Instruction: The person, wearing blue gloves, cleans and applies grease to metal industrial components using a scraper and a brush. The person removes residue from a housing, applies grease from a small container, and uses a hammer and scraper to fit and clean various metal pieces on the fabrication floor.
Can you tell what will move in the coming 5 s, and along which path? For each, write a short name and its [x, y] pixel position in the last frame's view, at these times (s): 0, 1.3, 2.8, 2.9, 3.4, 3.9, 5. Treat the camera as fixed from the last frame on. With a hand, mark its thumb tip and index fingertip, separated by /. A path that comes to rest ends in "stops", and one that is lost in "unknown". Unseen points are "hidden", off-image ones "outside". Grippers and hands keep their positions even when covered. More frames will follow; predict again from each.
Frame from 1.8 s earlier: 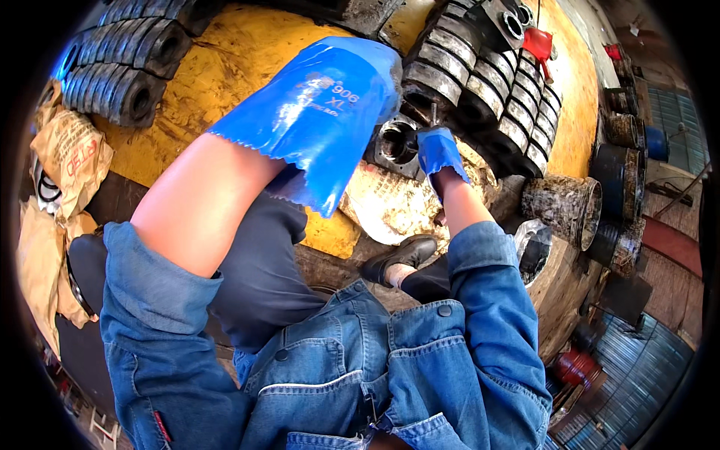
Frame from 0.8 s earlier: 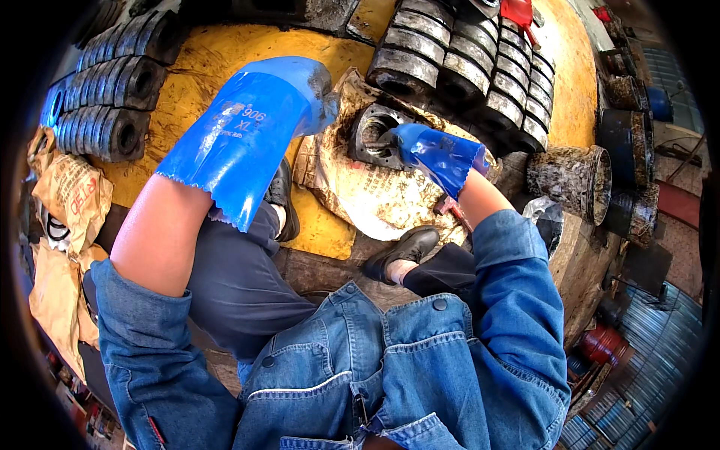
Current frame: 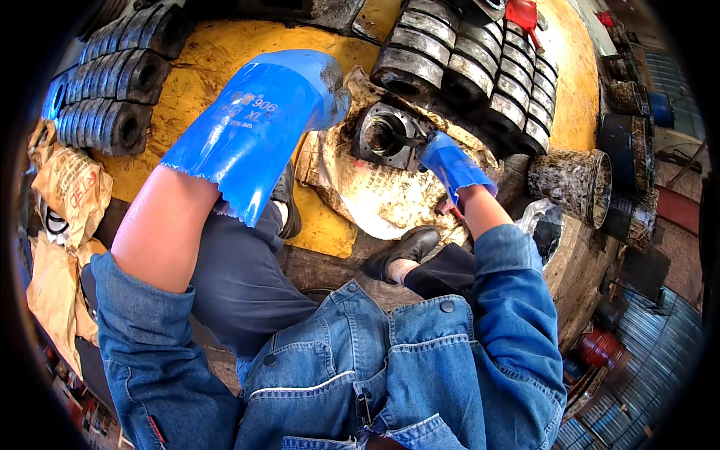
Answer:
flat metal scraper: [409, 141] [453, 159] [437, 149] [431, 150] [399, 132] [406, 135] [424, 145]
thin metal punch rod: hidden hidden [487, 153] [467, 144] [415, 105] hidden hidden
left hand: [346, 91]/[338, 85] [335, 85]/[326, 77] [349, 83]/[336, 76] [355, 86]/[341, 80] [361, 95]/[346, 85] [365, 97]/[353, 88] [358, 99]/[344, 89]
right hand: [431, 155]/[433, 149] [471, 174]/[476, 181] [472, 168]/[465, 167] [447, 162]/[441, 160] [414, 135]/[418, 136] [411, 146]/[403, 141] [439, 153]/[439, 151]

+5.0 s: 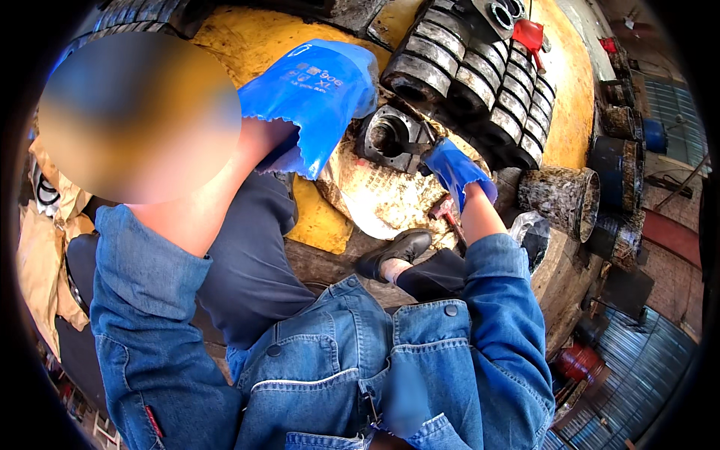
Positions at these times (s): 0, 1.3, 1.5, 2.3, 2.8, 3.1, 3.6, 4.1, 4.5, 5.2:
square metal bearing housing: [394, 138] [394, 138] [394, 138] [394, 138] [394, 138] [389, 139] [402, 140] [416, 155] [297, 97] [230, 90]
flat metal scraper: [416, 147] [527, 286] [506, 266] [519, 173] [443, 172] [438, 179] stops
thin metal punch rod: hidden hidden hidden hidden [415, 198] [420, 214] stops
left hand: [367, 95]/[353, 85] [357, 89]/[342, 76] [353, 92]/[338, 79] [438, 102]/[426, 84] [365, 121]/[355, 109] [368, 120]/[364, 124] [385, 110]/[390, 122] [405, 122]/[417, 127] [265, 84]/[281, 90] [235, 113]/[249, 113]
right hand: [431, 155]/[431, 154] [516, 278]/[517, 276] [496, 281]/[498, 281] [513, 202]/[513, 197] [436, 204]/[439, 193] [378, 158]/[389, 152] [373, 136]/[373, 137] [428, 151]/[427, 145] [286, 91]/[293, 85] [366, 133]/[362, 126]

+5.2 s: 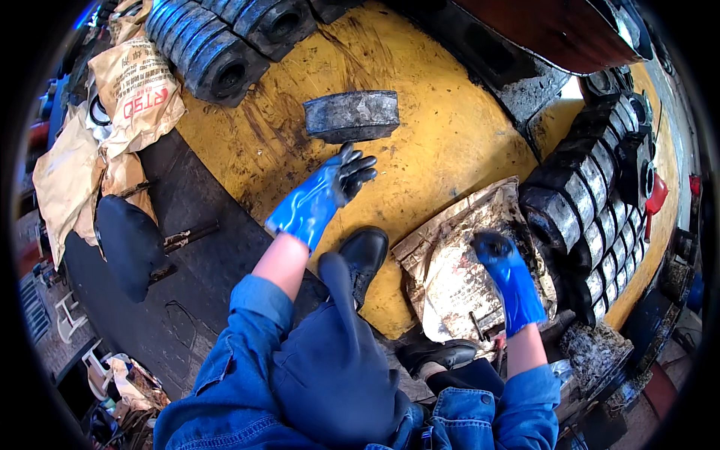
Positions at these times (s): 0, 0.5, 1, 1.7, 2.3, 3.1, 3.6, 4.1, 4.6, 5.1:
square metal bearing housing: [351, 116] [343, 104] [353, 13] outside stops
square metal bearing housing: [549, 216] [549, 216] [549, 216] [549, 216] [549, 216] [549, 216] [555, 222] [523, 238] [545, 235] [529, 255]
left hand: [347, 149]/[362, 153] [358, 109]/[373, 104] [369, 17]/[372, 17] [383, 50]/[397, 60] [306, 101]/[325, 106] [557, 196]/[555, 194] [567, 223]/[573, 210] [531, 256]/[537, 239] [569, 261]/[563, 245] [557, 271]/[551, 254]
right hand: [477, 248]/[476, 236] [451, 276]/[449, 273] [449, 283]/[447, 279] [448, 278]/[447, 273] [449, 271]/[448, 272] [502, 284]/[504, 266] [544, 220]/[542, 217] [507, 233]/[503, 228] [509, 219]/[506, 212] [484, 235]/[482, 225]

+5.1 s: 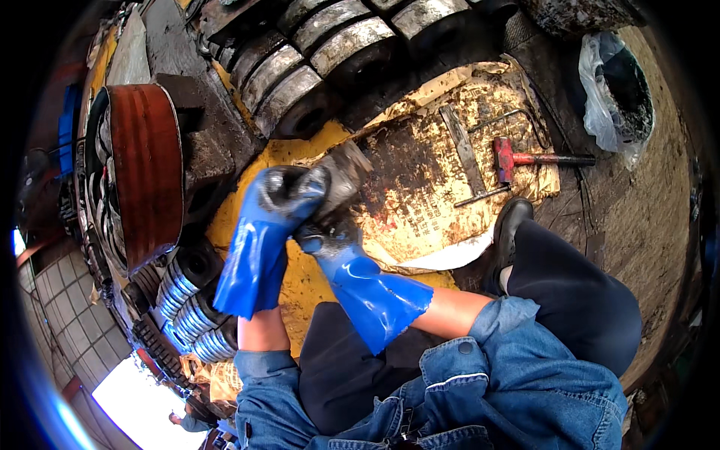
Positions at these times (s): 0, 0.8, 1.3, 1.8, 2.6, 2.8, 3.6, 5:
square metal bearing housing: [338, 182] [354, 191] [359, 184] [343, 156] [316, 156] stops
thin metal punch rod: [481, 197] [481, 197] [481, 197] [481, 197] [481, 197] [481, 197] [455, 193] [291, 176]
left hand: [319, 182]/[311, 180] [335, 197]/[334, 181] [330, 182]/[331, 170] [321, 157]/[317, 154] [298, 177]/[273, 167] [291, 176]/[274, 169] [370, 225]/[364, 203] [274, 223]/[270, 206]
right hand: [318, 235]/[314, 230] [372, 222]/[364, 216] [367, 208]/[361, 190] [367, 196]/[360, 182] [406, 166]/[412, 147] [515, 125]/[521, 112] [484, 196]/[485, 188] [535, 156]/[536, 143]

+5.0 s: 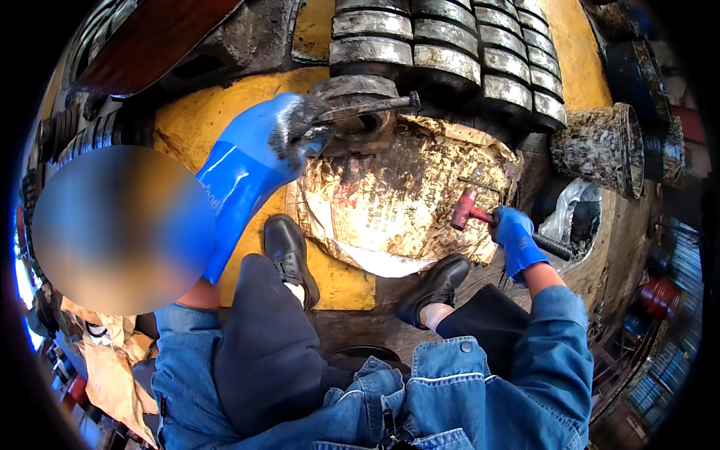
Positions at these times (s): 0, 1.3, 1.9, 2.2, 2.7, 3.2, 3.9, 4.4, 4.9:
square metal bearing housing: [358, 112] [358, 112] [358, 112] [358, 112] [358, 112] [359, 115] [364, 144] [356, 145] [356, 145]
flat metal scraper: hidden hidden hidden hidden hidden hidden [436, 130] [389, 98] [392, 110]
thin metal punch rod: [366, 109] [366, 140] [357, 164] [387, 183] [427, 219] [419, 206] [498, 165] [463, 98] [442, 113]
red-headed hammer: [478, 214] [462, 130] [427, 179] [454, 224] [472, 226] stops
left hand: [301, 135]/[314, 117] [336, 151]/[352, 131] [338, 163]/[352, 146] [340, 190]/[353, 168] [375, 216]/[379, 214] [321, 100]/[317, 70] [337, 147]/[339, 122] [331, 110]/[334, 104] [337, 115]/[334, 111]
right hand: [494, 227]/[498, 218] [486, 200]/[456, 201] [455, 209]/[444, 213] [468, 240]/[476, 232] [461, 241]/[459, 180] [444, 225]/[441, 218] [484, 143]/[467, 148] [440, 103]/[436, 101] [428, 105]/[431, 110]

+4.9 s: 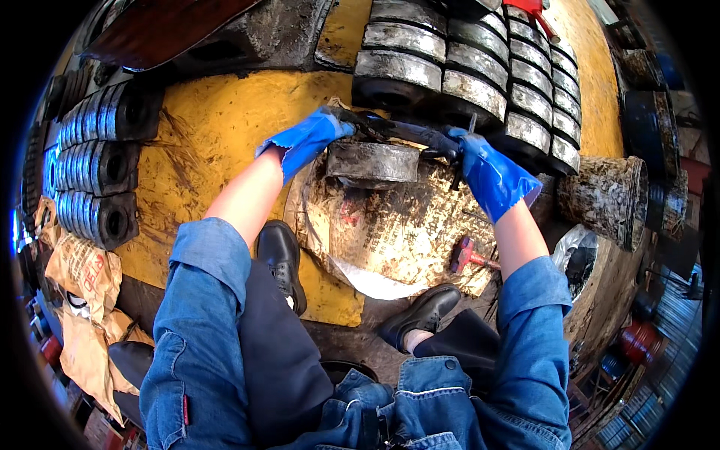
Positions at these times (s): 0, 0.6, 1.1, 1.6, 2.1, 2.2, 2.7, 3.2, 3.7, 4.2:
flat metal scraper: [411, 133] [392, 129] [400, 111] [459, 263] [447, 276] [444, 268] [443, 259] [475, 289] [429, 309] hidden
thin metal punch rod: [465, 150] [452, 163] [477, 169] [541, 318] [520, 314] [518, 313] [515, 317] [535, 335] [537, 328] [448, 315]
greasy dark seal ring: [354, 119] [344, 117] [325, 88] [284, 230] [356, 134] [382, 119] [372, 123] [344, 125] [339, 129] [336, 130]
left hand: [353, 126]/[350, 122] [325, 126]/[330, 121] [308, 81]/[315, 86] [268, 242]/[297, 210] [298, 148]/[315, 125] [318, 130]/[339, 116] [324, 127]/[342, 119] [308, 136]/[321, 118] [325, 137]/[326, 113] [325, 130]/[325, 115]
right hand: [448, 134]/[450, 140] [430, 134]/[416, 142] [466, 132]/[455, 129] [570, 289]/[533, 270] [523, 293]/[516, 285] [523, 288]/[518, 285] [522, 291]/[514, 287] [521, 316]/[509, 310] [484, 341]/[474, 326] [441, 336]/[442, 302]

